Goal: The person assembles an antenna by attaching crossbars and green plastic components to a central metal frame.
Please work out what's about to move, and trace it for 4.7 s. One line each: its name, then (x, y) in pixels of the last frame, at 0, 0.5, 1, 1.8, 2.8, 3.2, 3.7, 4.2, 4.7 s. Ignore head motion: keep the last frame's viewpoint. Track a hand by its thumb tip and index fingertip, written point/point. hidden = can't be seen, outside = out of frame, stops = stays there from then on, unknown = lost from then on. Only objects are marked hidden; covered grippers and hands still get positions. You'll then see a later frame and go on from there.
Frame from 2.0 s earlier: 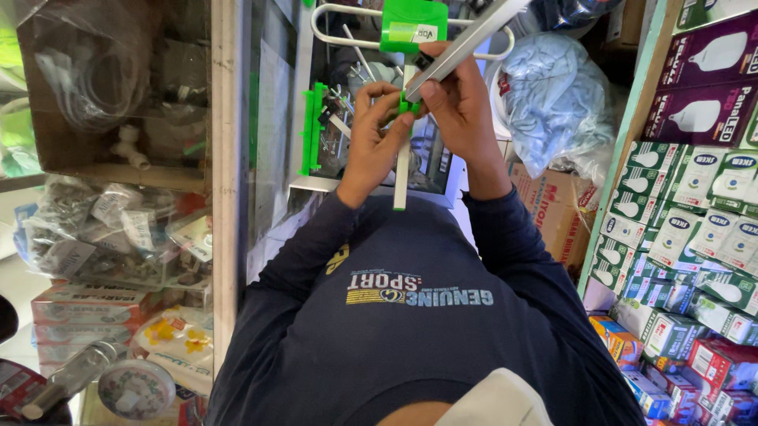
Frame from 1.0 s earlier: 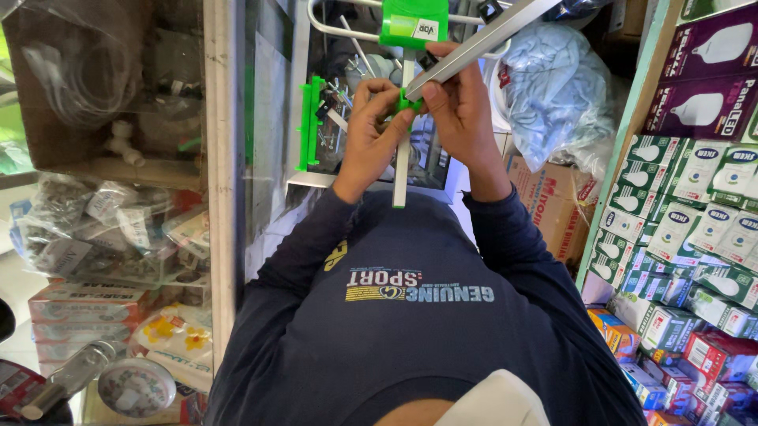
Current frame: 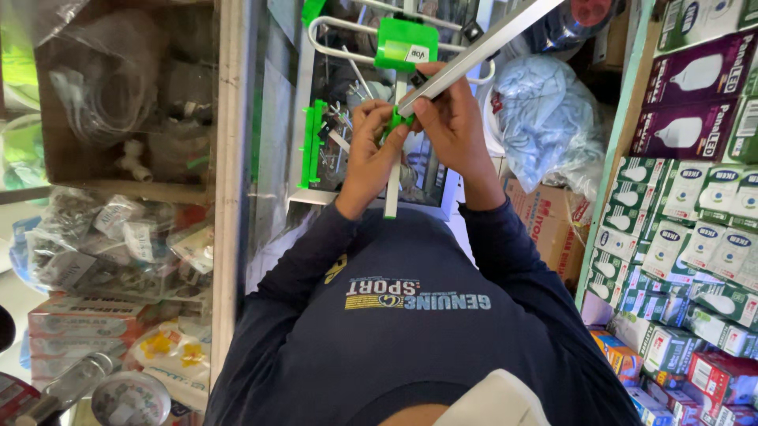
metal antenna with green plastic fittings: (405, 54) (406, 54) (406, 58) (407, 60) (398, 58) (398, 59) (409, 63) (423, 66) (435, 64)
left hand: (405, 126)/(404, 110) (405, 126)/(405, 111) (408, 132)/(407, 115) (408, 133)/(405, 112) (409, 133)/(404, 114) (407, 132)/(404, 115) (393, 130)/(400, 116) (419, 136)/(421, 122) (427, 133)/(436, 120)
right hand: (418, 100)/(423, 67) (408, 110)/(421, 68) (411, 115)/(419, 73) (409, 117)/(410, 76) (406, 102)/(399, 82) (415, 104)/(407, 81) (416, 131)/(416, 115) (438, 139)/(436, 126) (440, 167)/(456, 124)

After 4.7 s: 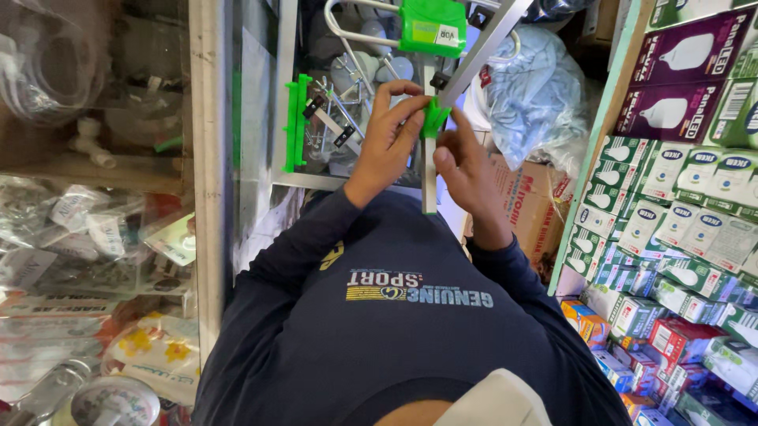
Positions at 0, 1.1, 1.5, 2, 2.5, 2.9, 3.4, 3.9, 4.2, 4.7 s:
metal antenna with green plastic fittings: (431, 35) (453, 28) (456, 15) outside outside outside outside outside outside outside
left hand: (421, 114)/(430, 99) (451, 82)/(470, 82) (447, 81)/(451, 73) (445, 39)/(443, 9) (451, 25)/outside (445, 19)/(432, 2) (446, 10)/outside (449, 4)/outside (448, 3)/outside (446, 9)/outside
right hand: (434, 150)/(452, 103) (431, 177)/(449, 115) (429, 157)/(453, 97) (428, 94)/(436, 52) (465, 77)/(463, 38) (525, 34)/outside (542, 5)/outside (532, 4)/outside (527, 3)/outside (522, 8)/outside

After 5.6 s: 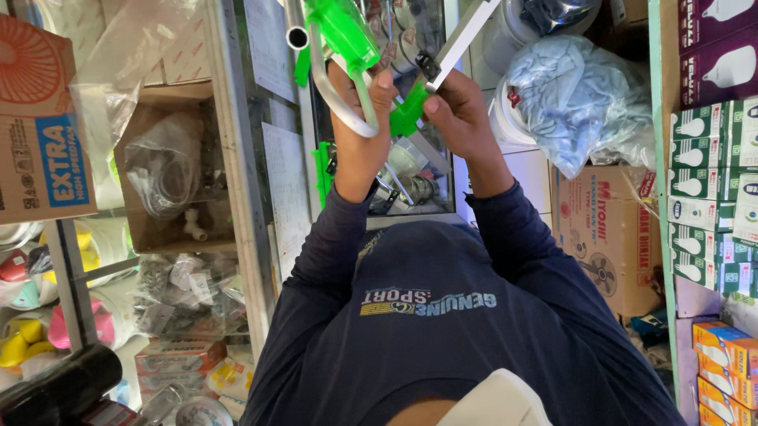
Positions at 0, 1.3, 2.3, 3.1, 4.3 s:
metal antenna with green plastic fittings: (347, 39) (355, 39) (338, 51) (305, 39) (416, 74)
left hand: (386, 78)/(373, 65) (406, 118)/(380, 71) (405, 131)/(378, 90) (388, 115)/(358, 76) (442, 166)/(431, 121)
right hand: (430, 100)/(415, 87) (421, 117)/(424, 124) (429, 106)/(427, 122) (462, 137)/(415, 129) (453, 150)/(446, 151)

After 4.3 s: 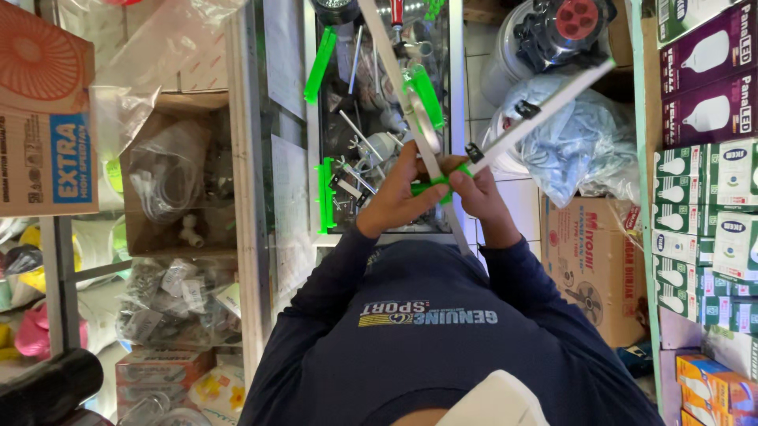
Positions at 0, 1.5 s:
metal antenna with green plastic fittings: (423, 104) (406, 122)
left hand: (445, 189)/(436, 147) (411, 193)/(430, 159)
right hand: (454, 175)/(448, 177) (411, 182)/(446, 194)

